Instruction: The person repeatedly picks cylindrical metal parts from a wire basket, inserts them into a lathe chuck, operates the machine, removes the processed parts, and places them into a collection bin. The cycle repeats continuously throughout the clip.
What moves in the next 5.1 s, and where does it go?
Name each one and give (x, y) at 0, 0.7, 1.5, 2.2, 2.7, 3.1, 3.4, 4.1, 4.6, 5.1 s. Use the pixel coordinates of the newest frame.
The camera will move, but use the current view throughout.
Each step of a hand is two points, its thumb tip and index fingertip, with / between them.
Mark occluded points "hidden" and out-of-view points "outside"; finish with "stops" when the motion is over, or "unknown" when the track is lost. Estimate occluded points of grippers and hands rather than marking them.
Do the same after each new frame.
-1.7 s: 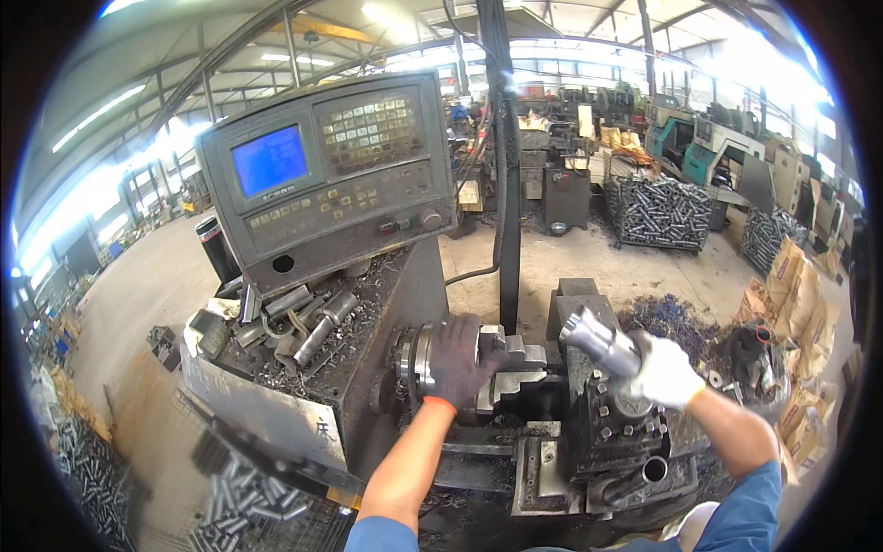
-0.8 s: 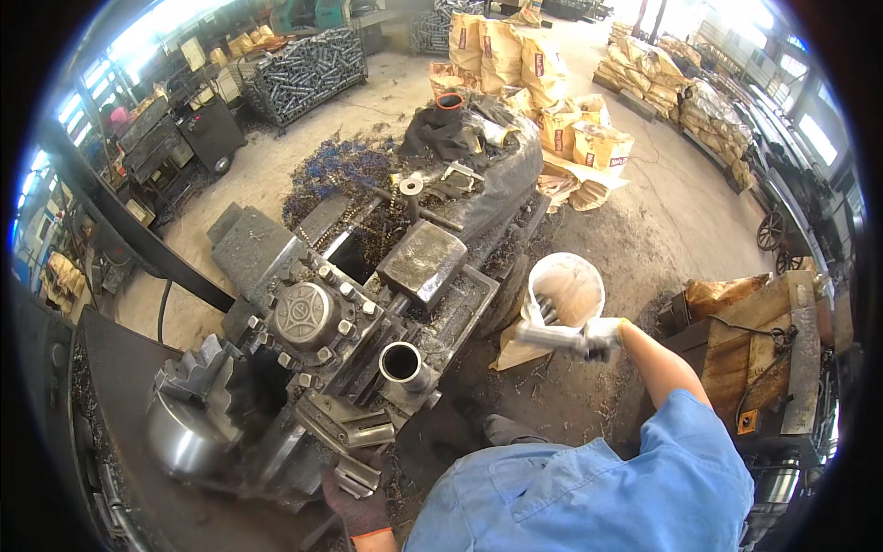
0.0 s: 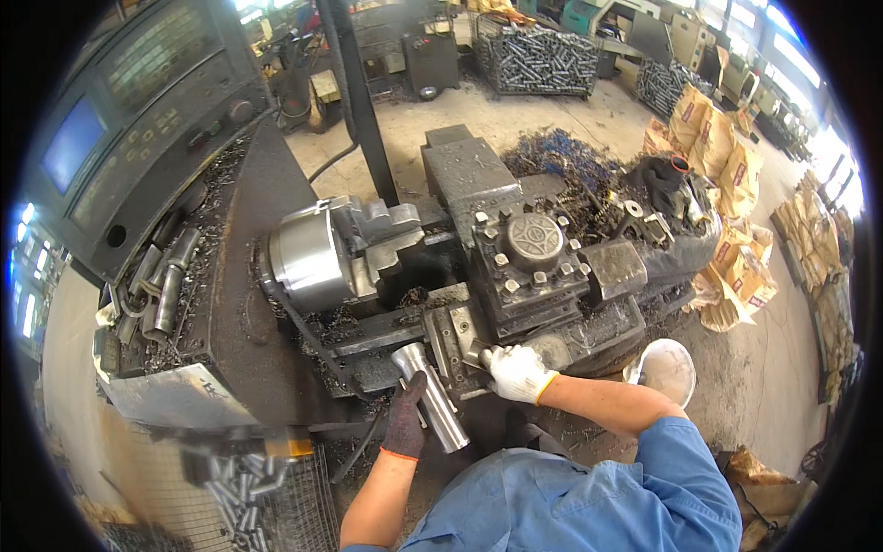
machined steel tube: (430, 397) (427, 196) (449, 226) (434, 232) (427, 227) (427, 227) (427, 227) hidden hidden hidden
left hand: (416, 372)/(434, 374) (378, 377)/(377, 366) (341, 491)/(353, 491) (284, 472)/(302, 471) (292, 466)/(296, 458) (245, 252)/(204, 216) (230, 170)/(192, 140) outside (692, 547)/(688, 536) (713, 543)/(717, 532)
right hand: (488, 385)/(489, 357) (472, 200)/(442, 167) (488, 232)/(467, 209) (458, 250)/(465, 234) (446, 215)/(426, 182) (495, 379)/(479, 365) (501, 399)/(481, 384) (454, 475)/(442, 474) outside outside

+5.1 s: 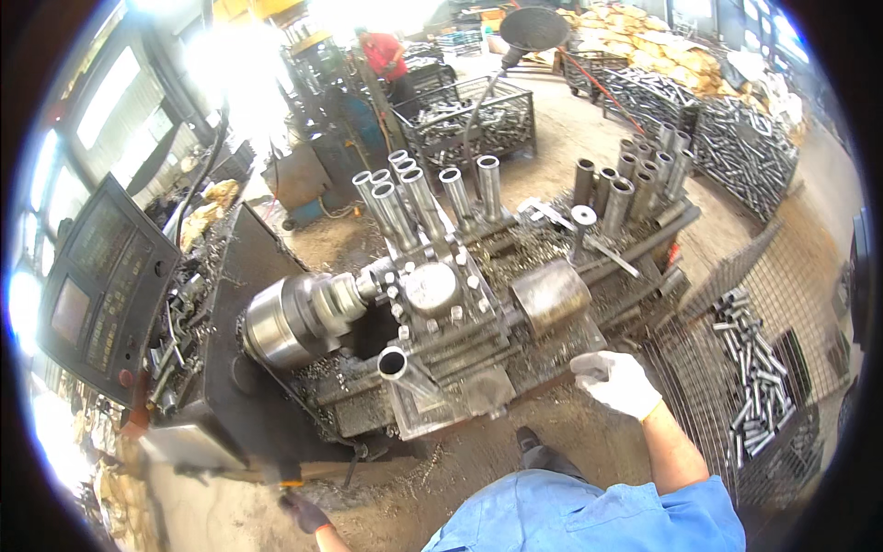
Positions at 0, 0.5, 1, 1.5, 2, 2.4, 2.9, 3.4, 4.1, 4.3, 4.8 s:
machined steel tube: (408, 377) (408, 377) (408, 377) (408, 377) (408, 377) (408, 377) (377, 373) (293, 333) (348, 339) (336, 367) (333, 353)
clump of metal shavings: hidden hidden (475, 211) (294, 184) hidden hidden hidden hidden hidden hidden hidden
left hand: (283, 492)/(280, 493) (320, 505)/(331, 504) (392, 506)/(399, 505) (370, 468)/(371, 466) (314, 341)/(280, 308) (300, 316)/(286, 281) (399, 367)/(379, 349) (329, 325)/(302, 317) (373, 345)/(341, 335) (368, 351)/(340, 333) (365, 352)/(348, 341)
right hand: (579, 385)/(574, 364) (474, 281)/(487, 272) (446, 188)/(447, 171) (315, 196)/(305, 175) (384, 309)/(391, 303) (389, 311)/(396, 301) (386, 311)/(393, 301) (387, 312)/(390, 300) (385, 297)/(384, 286) (386, 305)/(394, 293) (404, 307)/(407, 293)

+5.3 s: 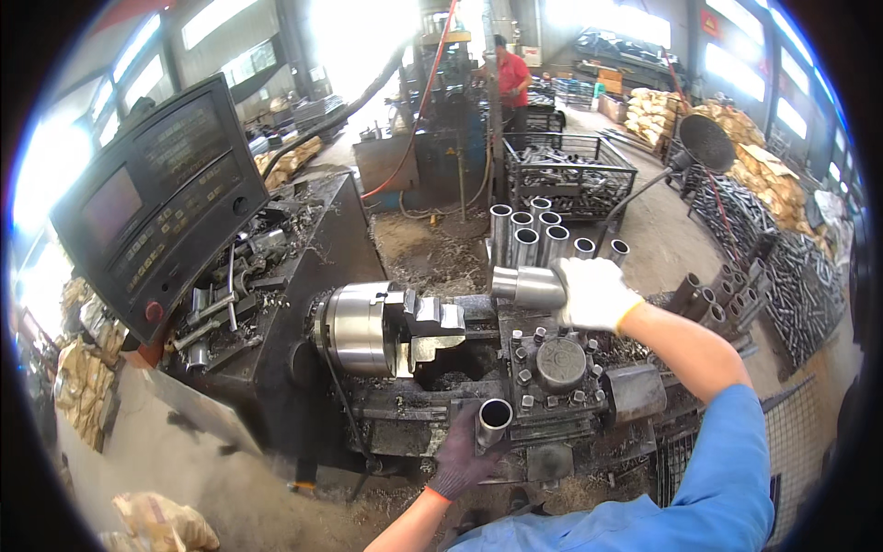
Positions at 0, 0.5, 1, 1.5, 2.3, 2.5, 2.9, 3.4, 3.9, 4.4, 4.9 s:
machined steel tube: (531, 287) (468, 477) (560, 460) (566, 454) stops
machined steel tube: (491, 424) (494, 422) (494, 422) (446, 416) (409, 394) (490, 302) (486, 331) (470, 329) stops
split metal sleeve half: hidden (467, 488) (431, 482) (427, 433) hidden hidden hidden hidden hidden hidden hidden
split metal sleeve half: hidden (482, 478) (476, 458) (471, 461) (427, 396) (495, 301) hidden hidden hidden hidden hidden
left hand: (504, 444)/(484, 408) (468, 460)/(463, 449) (427, 456)/(423, 436) (418, 394)/(421, 385) (349, 416)/(377, 375) (391, 432)/(400, 425) (351, 488)/(358, 482) (302, 496)/(312, 504) (288, 490)/(303, 500) (241, 430)/(211, 416) (224, 324)/(197, 300)
right hand: (562, 314)/(561, 274) (487, 514)/(506, 510) (529, 480)/(534, 454) (490, 493)/(491, 479) (454, 438)/(449, 377) (531, 308)/(511, 279) (509, 349)/(500, 324) (485, 350)/(477, 324) (473, 336)/(465, 297) (635, 359)/(641, 339) (625, 453)/(630, 437)

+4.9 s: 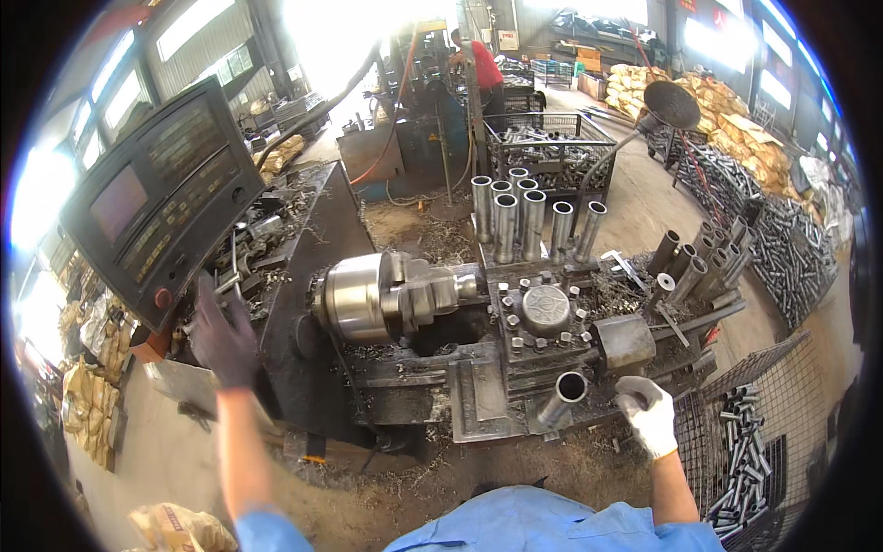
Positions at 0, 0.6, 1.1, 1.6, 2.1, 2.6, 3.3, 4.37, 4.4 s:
machined steel tube: (563, 399) (516, 450) outside hidden hidden hidden hidden hidden hidden
left hand: (231, 301)/(205, 280) outside/(453, 549) outside unknown
right hand: (621, 399)/(624, 384) (505, 451)/(497, 422) outside unknown

